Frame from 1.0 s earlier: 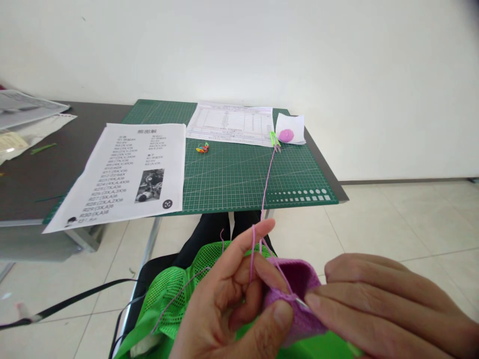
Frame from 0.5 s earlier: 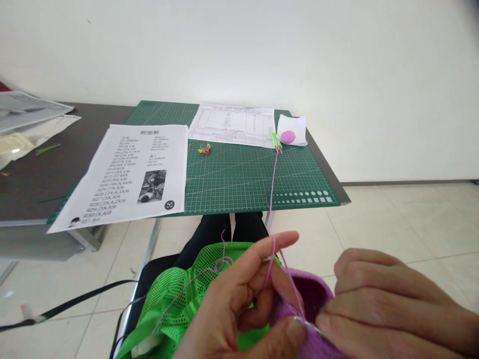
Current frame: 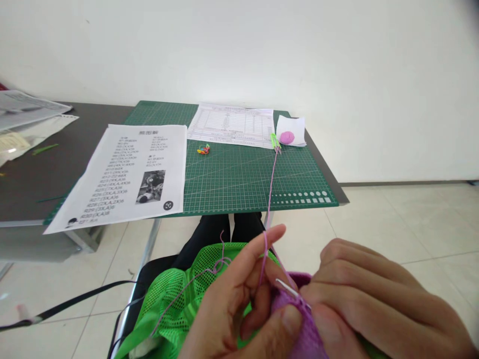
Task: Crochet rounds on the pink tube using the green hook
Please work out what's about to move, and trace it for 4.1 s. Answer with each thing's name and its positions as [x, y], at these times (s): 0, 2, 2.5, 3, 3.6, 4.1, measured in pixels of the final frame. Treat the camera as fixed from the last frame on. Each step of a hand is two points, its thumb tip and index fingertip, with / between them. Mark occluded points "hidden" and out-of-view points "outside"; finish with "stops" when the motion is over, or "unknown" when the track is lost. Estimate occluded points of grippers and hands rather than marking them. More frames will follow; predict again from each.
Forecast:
pink crocheted tube: [299, 317] [306, 311] [292, 274] [300, 288] [288, 299] [291, 308]
green crochet hook: [322, 317] [341, 319] [338, 309] [389, 317] [339, 317] [365, 318]
right hand: outside/[306, 325] [340, 339]/[312, 297] [341, 308]/[300, 279] [330, 260]/[310, 284] [300, 265]/[293, 297] [312, 273]/[304, 300]

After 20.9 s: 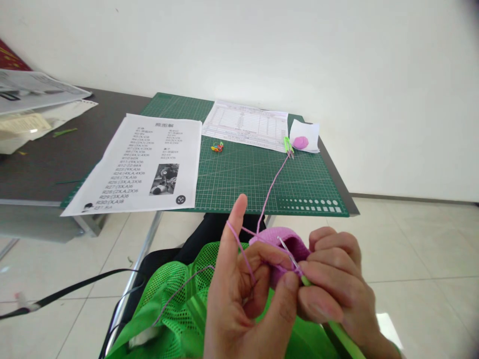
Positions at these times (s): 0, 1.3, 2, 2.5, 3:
pink crocheted tube: [280, 255] [317, 307] [304, 269] [310, 279] hidden
green crochet hook: [322, 307] [347, 335] [400, 321] [444, 309] hidden
left hand: [294, 263]/[238, 200] [321, 315]/[285, 217] [271, 249]/[280, 233] [278, 244]/[256, 197] [347, 332]/[259, 182]
right hand: [291, 272]/[293, 281] [364, 349]/[332, 339] unknown

